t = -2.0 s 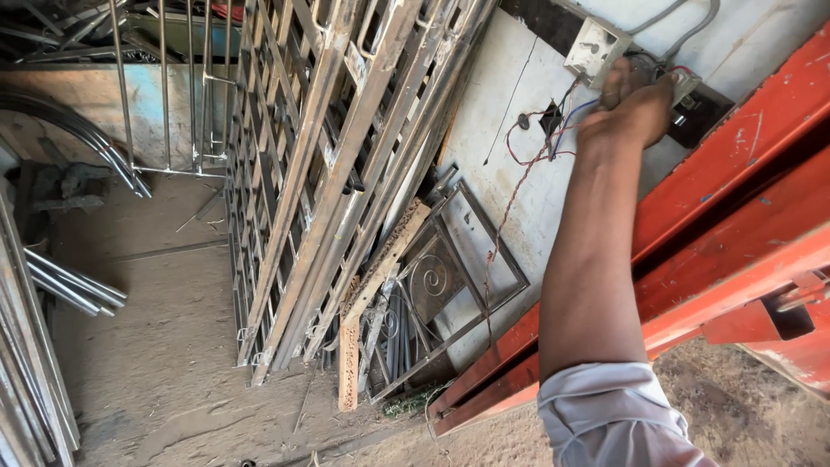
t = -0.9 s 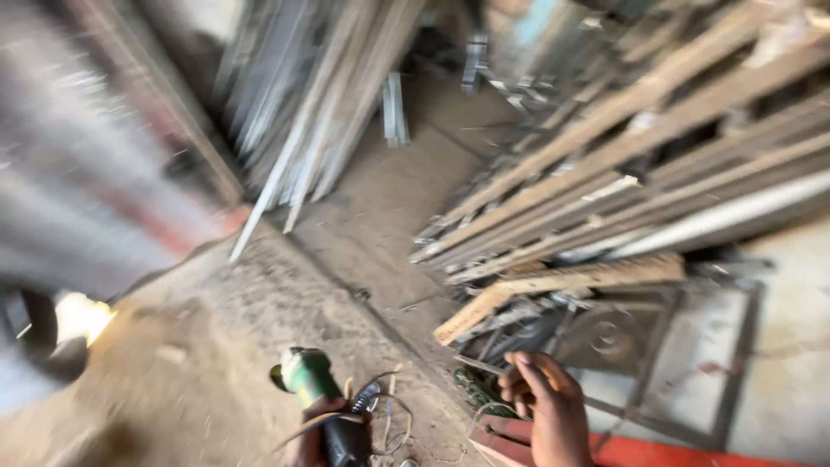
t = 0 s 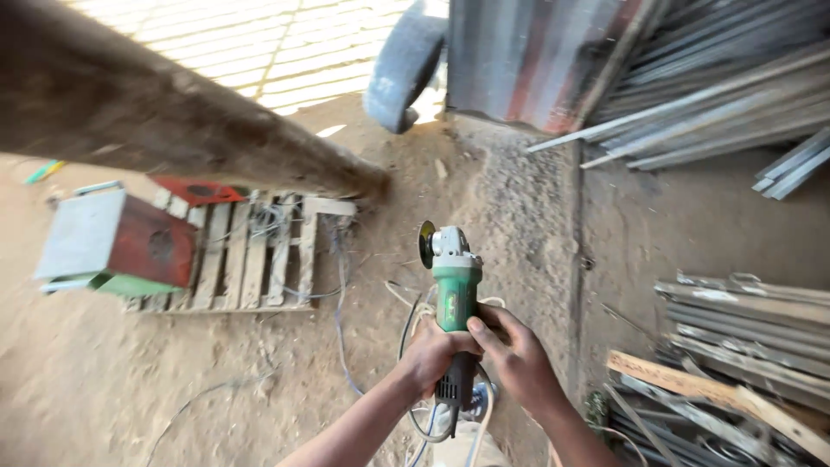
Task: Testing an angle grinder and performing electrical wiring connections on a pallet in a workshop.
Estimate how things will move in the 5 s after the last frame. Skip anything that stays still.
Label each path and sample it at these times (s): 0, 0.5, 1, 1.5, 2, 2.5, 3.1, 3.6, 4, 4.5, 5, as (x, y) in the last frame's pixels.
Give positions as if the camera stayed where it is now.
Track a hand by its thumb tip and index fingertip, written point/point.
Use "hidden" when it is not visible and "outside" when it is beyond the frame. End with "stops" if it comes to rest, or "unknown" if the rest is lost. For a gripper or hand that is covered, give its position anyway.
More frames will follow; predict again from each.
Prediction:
green angle grinder: (454, 301) outside outside outside outside outside outside outside (310, 447) (527, 309) (739, 289)
bundled grinder power cord: (434, 363) outside outside outside outside outside outside outside outside (586, 343) (784, 344)
left hand: (480, 348)/(468, 342) outside outside outside outside outside outside outside outside/(351, 462) (566, 389)/(560, 366) (750, 368)/(731, 321)
right hand: (472, 322)/(465, 310) outside outside outside outside outside outside outside outside (635, 349)/(620, 343) (784, 442)/(762, 425)

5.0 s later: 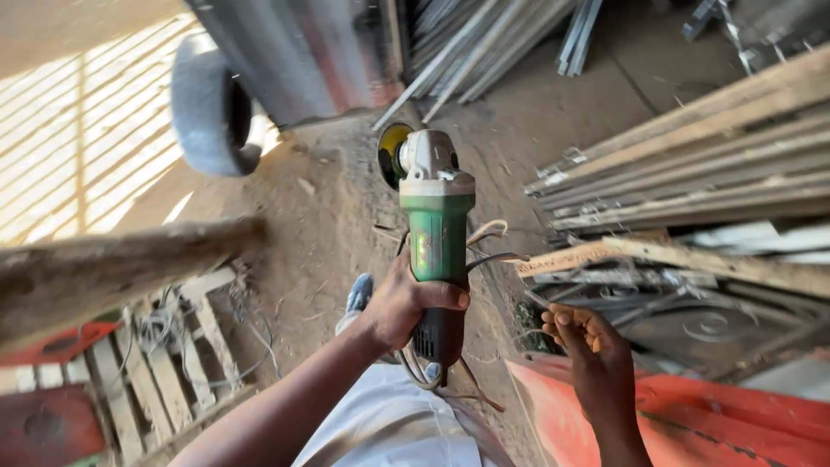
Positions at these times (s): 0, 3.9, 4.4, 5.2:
green angle grinder: (437, 240) (513, 292) (510, 279) (505, 261)
bundled grinder power cord: (482, 266) (560, 283) (551, 259) (537, 220)
left hand: (462, 302)/(451, 264) (532, 180)/(529, 198) unknown
right hand: (562, 317)/(551, 309) (513, 285)/(530, 316) unknown

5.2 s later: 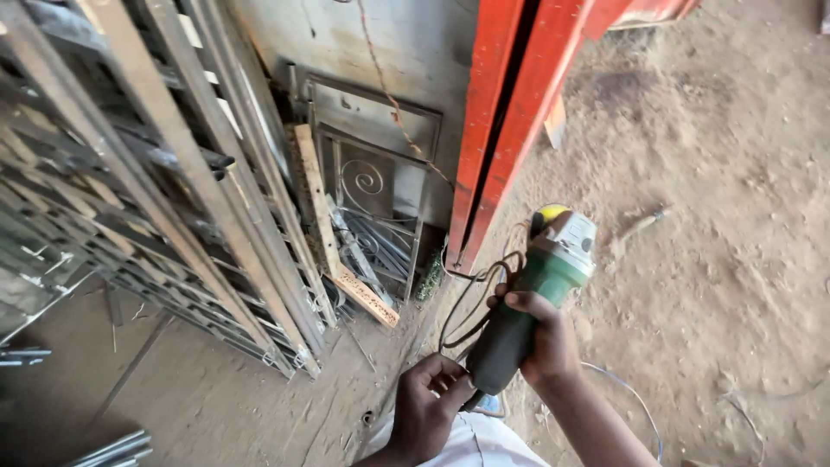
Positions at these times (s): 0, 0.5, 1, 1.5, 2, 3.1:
green angle grinder: (538, 292) (543, 297) (566, 309) (600, 327) (645, 345) (808, 413)
bundled grinder power cord: (480, 298) (486, 300) (514, 300) (551, 302) (762, 341) (744, 349)
left hand: (473, 380)/(466, 385) (479, 383)/(467, 385) (486, 380)/(475, 380) (504, 377)/(507, 357) (620, 429)/(597, 367) (791, 437)/(748, 384)
right hand: (510, 303)/(510, 286) (512, 309)/(516, 287) (539, 314)/(541, 291) (575, 327)/(568, 308) (598, 374)/(624, 346) (763, 416)/(754, 388)

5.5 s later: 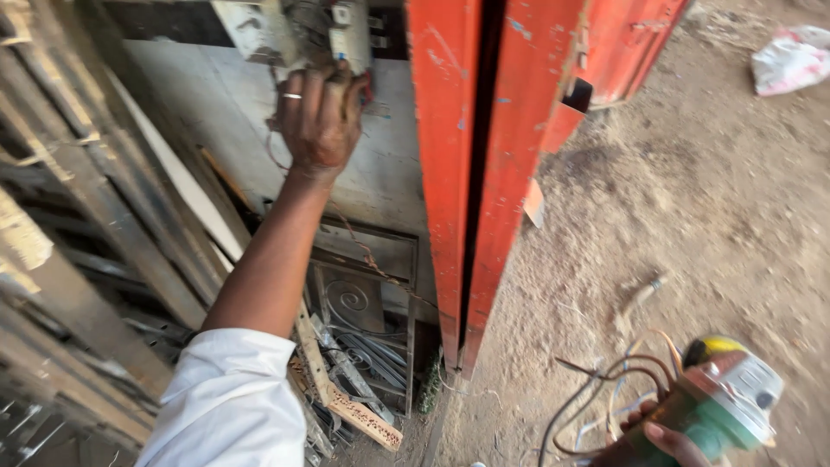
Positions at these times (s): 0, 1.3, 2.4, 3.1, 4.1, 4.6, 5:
green angle grinder: (700, 418) outside outside outside outside outside outside
bundled grinder power cord: (610, 396) outside outside outside outside outside outside
left hand: (365, 80)/(348, 70) outside outside outside outside outside outside
right hand: (649, 430)/(647, 409) outside outside outside outside outside outside

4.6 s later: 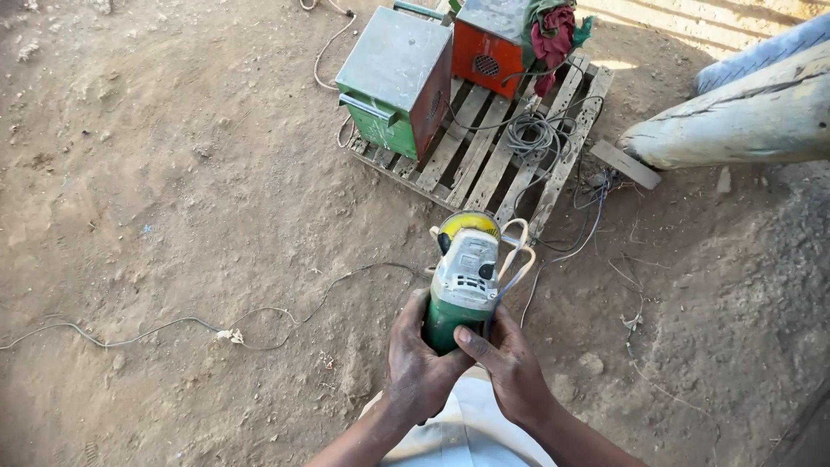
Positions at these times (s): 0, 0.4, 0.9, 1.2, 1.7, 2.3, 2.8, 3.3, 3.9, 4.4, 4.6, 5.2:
green angle grinder: (460, 298) (479, 270) (461, 222) (426, 183) (390, 155) (390, 171) (469, 192) (540, 220) (478, 147) (478, 152) (478, 166) (488, 181)
bundled grinder power cord: (514, 266) (529, 221) (510, 175) (468, 129) (420, 92) (415, 122) (498, 147) (517, 169) (442, 123) (442, 133) (434, 146) (466, 161)
left hand: (477, 339)/(453, 315) (492, 306)/(473, 276) (476, 247)/(459, 223) (431, 206)/(432, 180) (387, 163)/(421, 146) (389, 182)/(414, 166) (483, 214)/(489, 199) (567, 237)/(535, 214) (490, 167)/(467, 147) (478, 169)/(467, 146) (480, 180)/(471, 157) (492, 191)/(484, 175)
right hand: (460, 330)/(460, 289) (474, 298)/(474, 262) (468, 235)/(470, 218) (435, 191)/(439, 181) (419, 166)/(423, 154) (418, 199)/(408, 171) (495, 231)/(494, 220) (584, 267)/(576, 255) (559, 293)/(551, 287) (491, 333)/(483, 329) (507, 289)/(503, 288) (562, 224)/(559, 217)

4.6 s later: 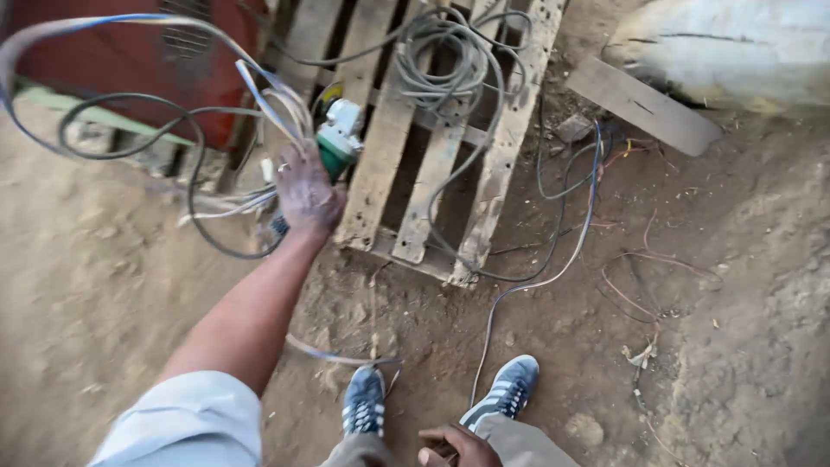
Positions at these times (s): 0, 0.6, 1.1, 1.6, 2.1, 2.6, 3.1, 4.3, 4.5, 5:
green angle grinder: (327, 156) (369, 170) (372, 167) (375, 167) (375, 167) (375, 167) (373, 168) (384, 181) stops
bundled grinder power cord: (182, 136) (303, 143) (316, 141) stops
blue and white supply wire: (551, 278) (551, 278) (573, 255) (579, 252) (579, 252) (579, 252) (579, 252) (581, 249) (586, 251) (593, 254)
left hand: (340, 186)/(306, 138) (380, 189)/(361, 159) (387, 186)/(361, 162) (390, 185)/(362, 165) (387, 186)/(362, 163) (389, 185)/(362, 165) (389, 185)/(361, 164) (569, 134)/(571, 129) (579, 124)/(581, 116) (576, 126)/(575, 126)
right hand: (420, 450)/(416, 431) (521, 280)/(515, 256) (570, 233)/(567, 238) (654, 198)/(665, 181) (644, 188)/(655, 178) (636, 196)/(640, 193) (620, 172)/(626, 169) (608, 144)/(607, 144) (600, 140)/(601, 145) (573, 154)/(580, 162)

